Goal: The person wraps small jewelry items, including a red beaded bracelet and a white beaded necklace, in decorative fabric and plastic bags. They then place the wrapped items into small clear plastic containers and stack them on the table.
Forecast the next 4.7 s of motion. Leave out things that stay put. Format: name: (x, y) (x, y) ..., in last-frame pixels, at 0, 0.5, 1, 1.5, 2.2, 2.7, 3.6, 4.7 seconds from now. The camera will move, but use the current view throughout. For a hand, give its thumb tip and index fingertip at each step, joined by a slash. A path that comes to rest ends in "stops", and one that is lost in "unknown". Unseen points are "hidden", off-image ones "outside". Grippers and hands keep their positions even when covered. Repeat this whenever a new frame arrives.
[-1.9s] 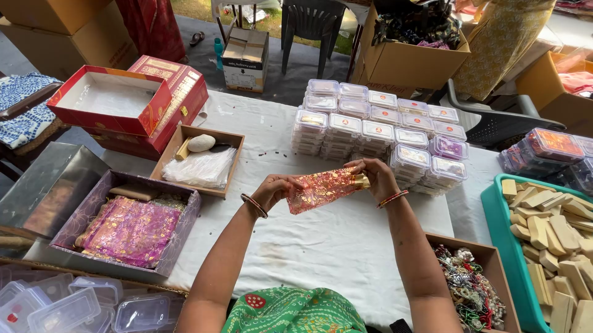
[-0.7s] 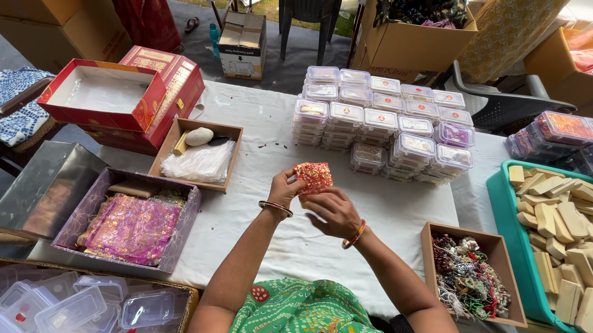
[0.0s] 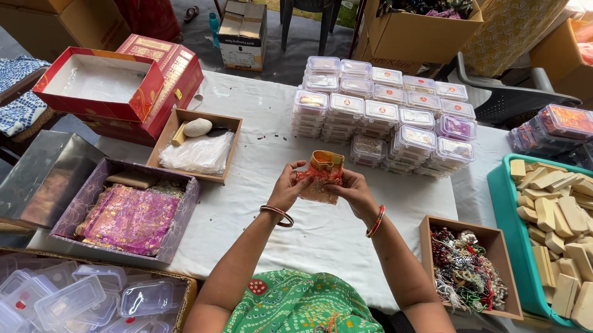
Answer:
orange and gold fabric pouch: (322, 178) (313, 195) (307, 194) (302, 203) (315, 212) (314, 212) (317, 213) (328, 181)
small clear plastic container: (69, 302) (69, 302) (69, 302) (69, 302) (63, 297) (78, 287) (285, 210) (303, 219)
left hand: (312, 177)/(306, 163) (309, 183)/(306, 183) (306, 194)/(302, 186) (295, 194)/(293, 189) (114, 290)/(60, 296) (98, 302)/(57, 281) (287, 238)/(283, 193) (297, 242)/(296, 210)
right hand: (328, 186)/(325, 176) (321, 193)/(315, 184) (312, 202)/(312, 193) (308, 199)/(303, 192) (323, 210)/(318, 208) (323, 209)/(318, 208) (325, 208)/(322, 208) (328, 188)/(329, 187)

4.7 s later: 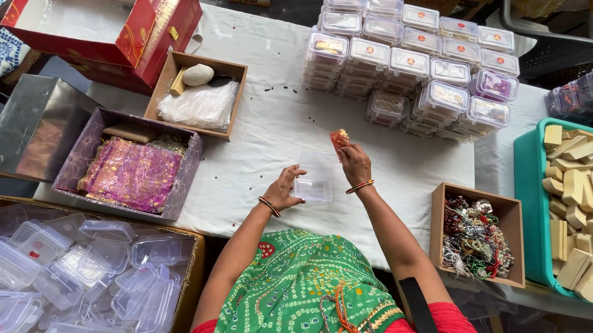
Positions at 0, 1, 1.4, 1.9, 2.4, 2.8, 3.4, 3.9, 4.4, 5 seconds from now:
orange and gold fabric pouch: (340, 142) (306, 188) (309, 190) (317, 183) (316, 182) (325, 158) (399, 96) stops
small clear plastic container: (312, 188) (308, 186) (308, 190) (317, 184) (316, 183) (325, 158) (399, 98) stops
left hand: (304, 204)/(304, 171) (307, 206)/(295, 161) (308, 204)/(302, 176) (306, 194)/(307, 177) (308, 196)/(308, 166) (315, 196)/(304, 159) (310, 208)/(302, 172) (311, 210)/(303, 174) (307, 206)/(300, 169) (304, 200)/(299, 165)
right hand: (340, 150)/(341, 149) (315, 181)/(315, 177) (316, 188)/(318, 167) (331, 195)/(329, 174) (326, 194)/(326, 166) (334, 162)/(333, 158) (401, 113)/(400, 108) (386, 116)/(401, 99) (469, 189)/(492, 187) (498, 222)/(512, 224)

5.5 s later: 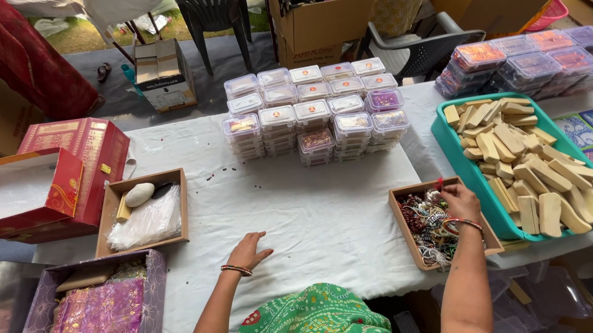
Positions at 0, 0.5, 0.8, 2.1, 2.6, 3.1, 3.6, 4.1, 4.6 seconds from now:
dark red bead string with tassel: (441, 189) (387, 189) (314, 221) (257, 228) (247, 230) (248, 221) (259, 235) (263, 240) (262, 247)
left hand: (272, 251)/(263, 232) (326, 234)/(321, 207) (314, 215)/(310, 214) (253, 223)/(257, 215) (242, 224)/(248, 230) (248, 224)/(250, 215) (261, 239)/(262, 236) (262, 242)/(262, 237) (260, 245)/(260, 242)
right hand: (441, 191)/(443, 188) (392, 191)/(385, 188) (317, 211)/(312, 207) (260, 236)/(258, 229) (254, 223)/(257, 222) (254, 226)/(258, 223) (260, 240)/(248, 225) (266, 244)/(265, 237) (264, 247)/(253, 236)

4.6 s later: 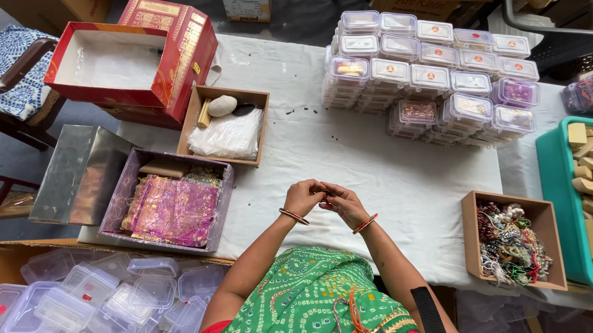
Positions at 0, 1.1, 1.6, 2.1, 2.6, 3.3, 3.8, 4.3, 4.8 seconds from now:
dark red bead string with tassel: (326, 196) (342, 202) (342, 203) (342, 203) (342, 204) (342, 204) (342, 204) (342, 204) (353, 199)
small clear plastic bag: hidden hidden hidden hidden hidden hidden hidden (242, 120) (290, 167)
left hand: (325, 193)/(325, 190) (229, 142)/(234, 132) (231, 122)/(232, 123) (244, 155)/(243, 135) (232, 133)/(235, 126) (231, 126)/(233, 111) (234, 126)/(233, 126) (252, 129)/(249, 130) (294, 181)/(299, 180)
right hand: (329, 197)/(321, 182) (347, 200)/(339, 191) (347, 200)/(339, 191) (347, 201)/(339, 192) (347, 201)/(340, 192) (347, 202)/(339, 193) (347, 202)/(340, 193) (347, 202)/(340, 193) (358, 198)/(351, 189)

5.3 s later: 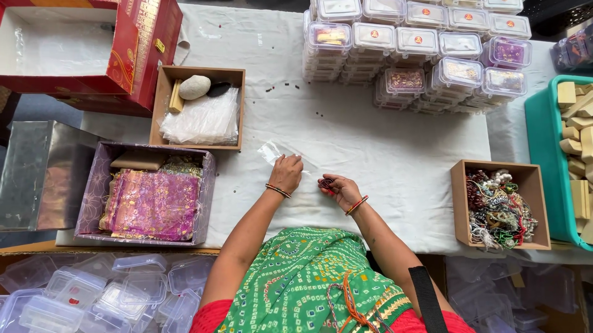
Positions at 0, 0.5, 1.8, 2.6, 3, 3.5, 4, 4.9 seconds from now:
dark red bead string with tassel: (326, 184) (325, 176) (317, 172) (316, 169) (303, 159) (306, 163) (308, 168) (299, 162)
small clear plastic bag: (281, 155) (300, 171) (308, 167) (312, 166) (314, 173) (307, 168) (333, 127) (328, 151)
left hand: (298, 172)/(300, 166) (307, 181)/(305, 179) (299, 169)/(308, 164) (301, 177)/(315, 160) (302, 166)/(313, 151) (297, 171)/(304, 151) (305, 167)/(306, 163) (297, 157)/(301, 154)
right hand: (332, 182)/(324, 174) (330, 173)/(323, 165) (319, 169)/(312, 163) (317, 166)/(322, 160) (308, 178)/(313, 170) (322, 158)/(327, 158) (341, 138)/(344, 122) (346, 162)/(345, 143)

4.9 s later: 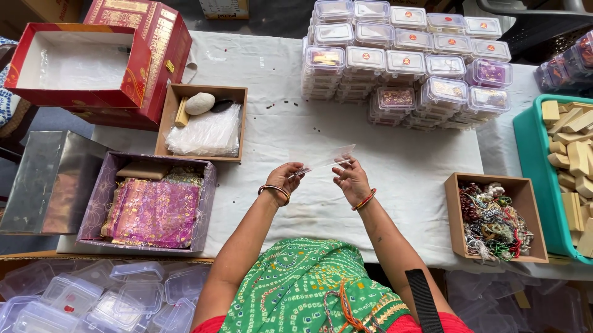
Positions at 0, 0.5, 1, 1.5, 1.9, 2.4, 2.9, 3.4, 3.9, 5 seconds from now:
dark red bead string with tassel: (298, 173) (305, 172) (305, 170) (304, 176) (303, 175) (312, 174) (318, 172) (318, 181) (314, 179) (319, 184)
small clear plastic bag: (326, 162) (334, 163) (328, 168) (332, 166) (328, 172) (334, 154) (336, 149) (321, 151) (313, 173) (324, 174)
left hand: (296, 168)/(300, 165) (314, 185)/(311, 165) (302, 166)/(304, 162) (306, 172)/(304, 161) (304, 169)/(305, 163) (307, 167)/(303, 164) (313, 169)/(311, 165) (312, 165)/(313, 166) (308, 169)/(308, 168) (315, 177)/(316, 170)
right hand: (343, 173)/(342, 155) (343, 155)/(348, 155) (339, 159)/(340, 153) (338, 156)/(342, 148) (339, 156)/(341, 154) (324, 166)/(317, 161) (329, 162)/(323, 157) (322, 169)/(321, 164) (326, 180)/(318, 171) (323, 171)/(322, 167)

